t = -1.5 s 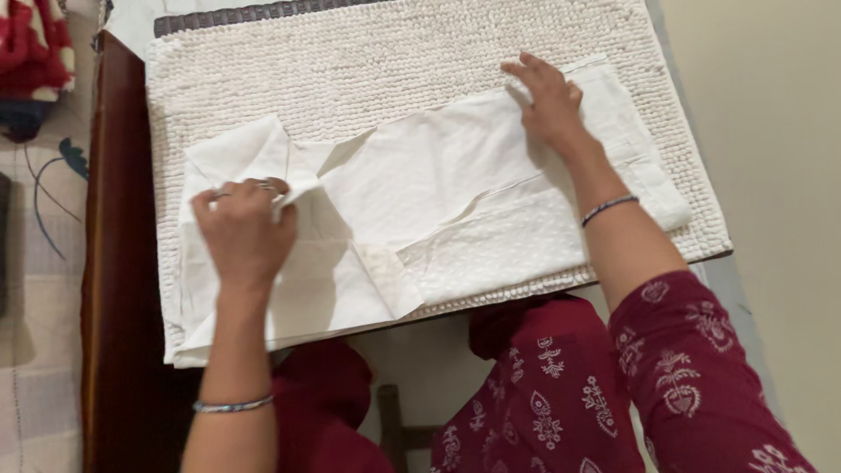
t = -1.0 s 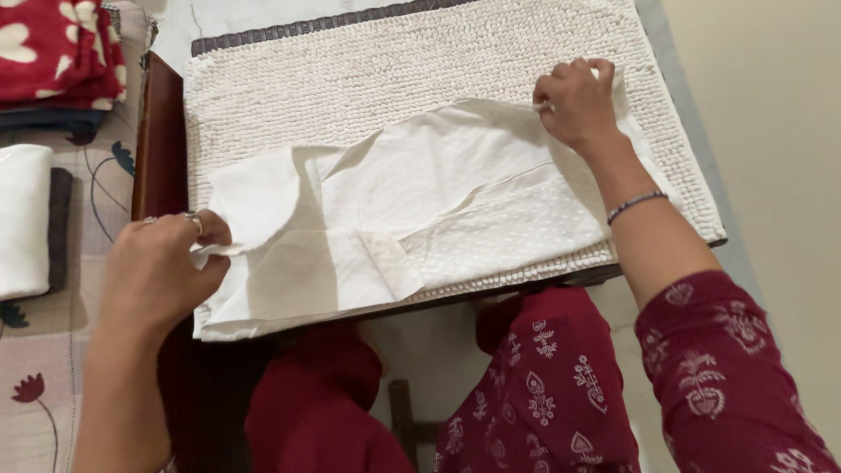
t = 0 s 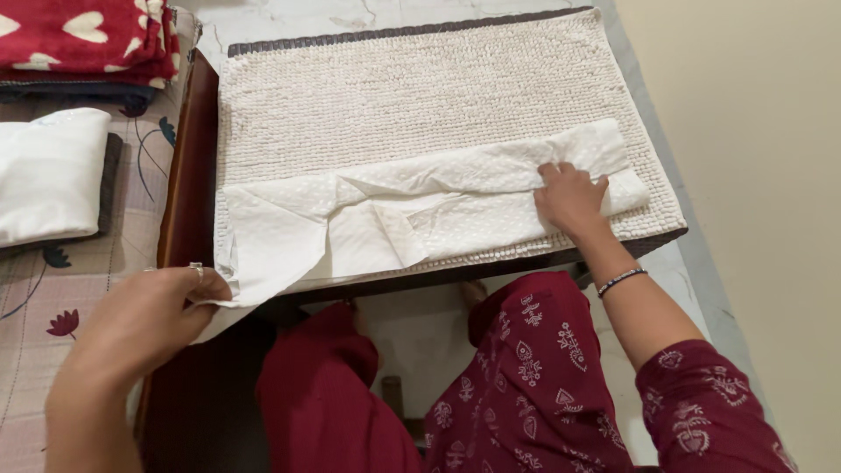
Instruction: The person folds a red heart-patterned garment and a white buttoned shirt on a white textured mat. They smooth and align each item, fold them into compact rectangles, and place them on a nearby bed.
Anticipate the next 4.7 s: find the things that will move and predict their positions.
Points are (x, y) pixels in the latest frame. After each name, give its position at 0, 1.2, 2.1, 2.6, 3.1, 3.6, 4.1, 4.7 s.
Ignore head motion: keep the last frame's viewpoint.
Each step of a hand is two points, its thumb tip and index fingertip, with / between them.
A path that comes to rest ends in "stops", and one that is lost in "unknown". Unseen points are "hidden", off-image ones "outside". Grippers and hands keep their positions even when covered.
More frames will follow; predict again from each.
white buttoned shirt: (427, 210) (427, 213) (418, 218) (438, 214) (444, 214) (448, 217) (448, 218) (448, 227)
left hand: (200, 310)/(218, 293) (292, 194)/(282, 172) (294, 194)/(287, 183) (217, 236)/(217, 250) (267, 250)/(234, 253) (269, 220)/(242, 214) (439, 200)/(435, 171) (451, 208)/(448, 176)
right hand: (540, 187)/(542, 173) (431, 168)/(421, 159) (417, 200)/(419, 158) (342, 254)/(344, 207) (343, 253)/(346, 203) (359, 248)/(358, 205) (461, 189)/(468, 157) (460, 206)/(468, 202)

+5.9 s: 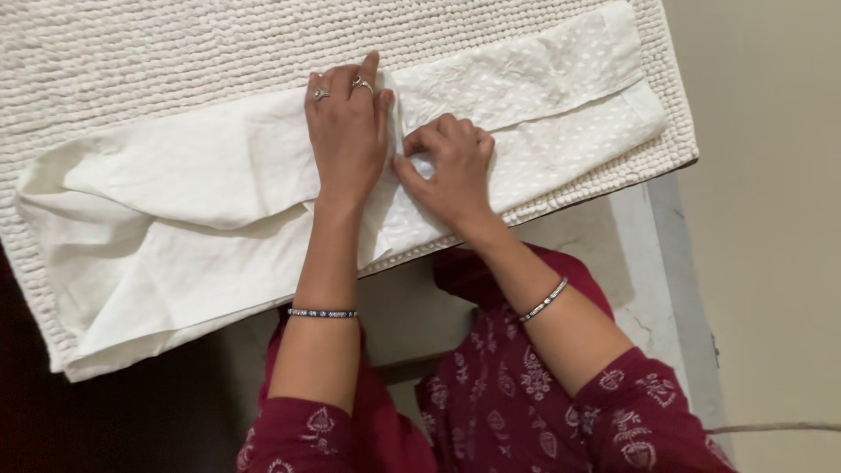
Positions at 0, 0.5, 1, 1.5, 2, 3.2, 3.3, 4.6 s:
left hand: (385, 89)/(373, 54) (386, 85)/(376, 81) (384, 80)/(372, 79) (379, 77)/(371, 78) (364, 85)/(363, 40) (428, 170)/(416, 110) (425, 182)/(409, 125) (106, 258)/(91, 249)
right hand: (397, 161)/(407, 153) (397, 158)/(409, 156) (400, 157)/(417, 150) (399, 159)/(414, 150) (412, 140)/(416, 108) (468, 139)/(488, 83) (455, 149)/(481, 91) (208, 356)/(195, 240)

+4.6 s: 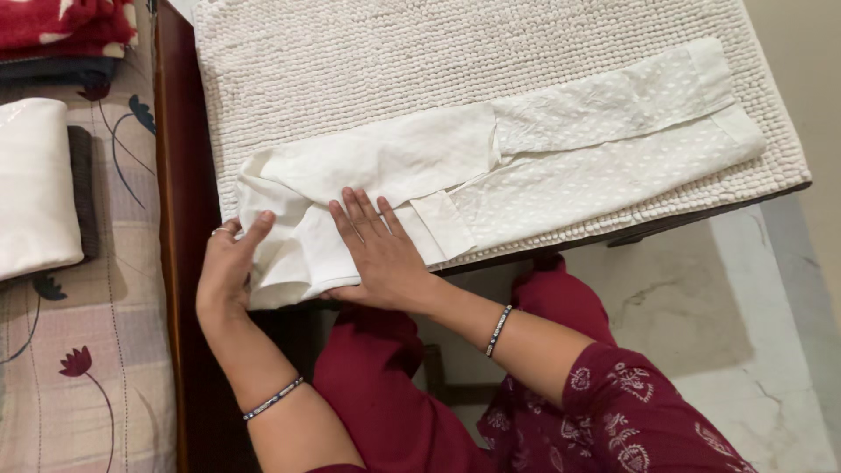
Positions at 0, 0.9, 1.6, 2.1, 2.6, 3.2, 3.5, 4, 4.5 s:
white buttoned shirt: (480, 177) (532, 135) (571, 137) (561, 131) (562, 133) (470, 122) (465, 126) (476, 124) (473, 143)
left hand: (272, 217)/(258, 217) (508, 58)/outside (488, 165)/(437, 155) (486, 180)/(422, 134) (482, 151)/(476, 105) (465, 241)/(420, 213) (401, 223)/(402, 221) (418, 232)/(428, 245) (414, 239)/(407, 244)
right hand: (330, 298)/(335, 202) (490, 159)/(481, 136) (644, 140)/(606, 123) (629, 174)/(622, 164) (650, 141)/(743, 112) (525, 27)/outside (533, 153)/(558, 122) (532, 216)/(554, 216) (533, 229)/(562, 214)

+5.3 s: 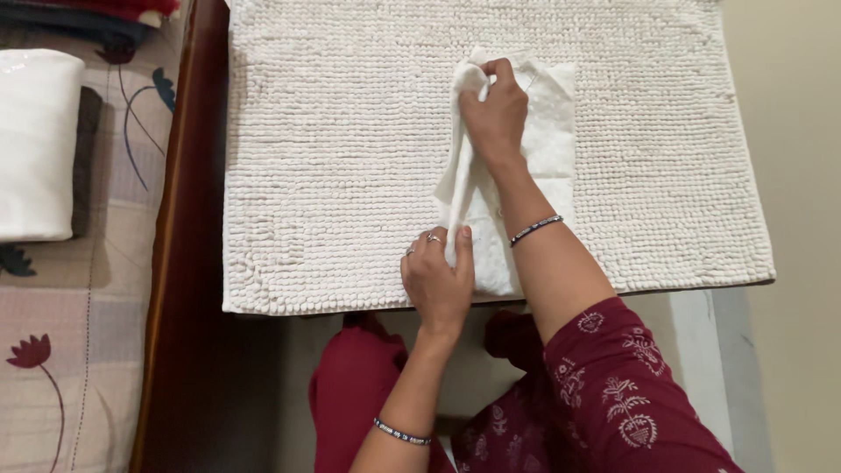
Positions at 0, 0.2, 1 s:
white buttoned shirt: (526, 177) (514, 178) (506, 175)
left hand: (464, 233)/(449, 236) (460, 232)/(446, 237) (441, 180)/(407, 167)
right hand: (465, 91)/(480, 75) (423, 107)/(453, 70) (562, 142)/(579, 125)

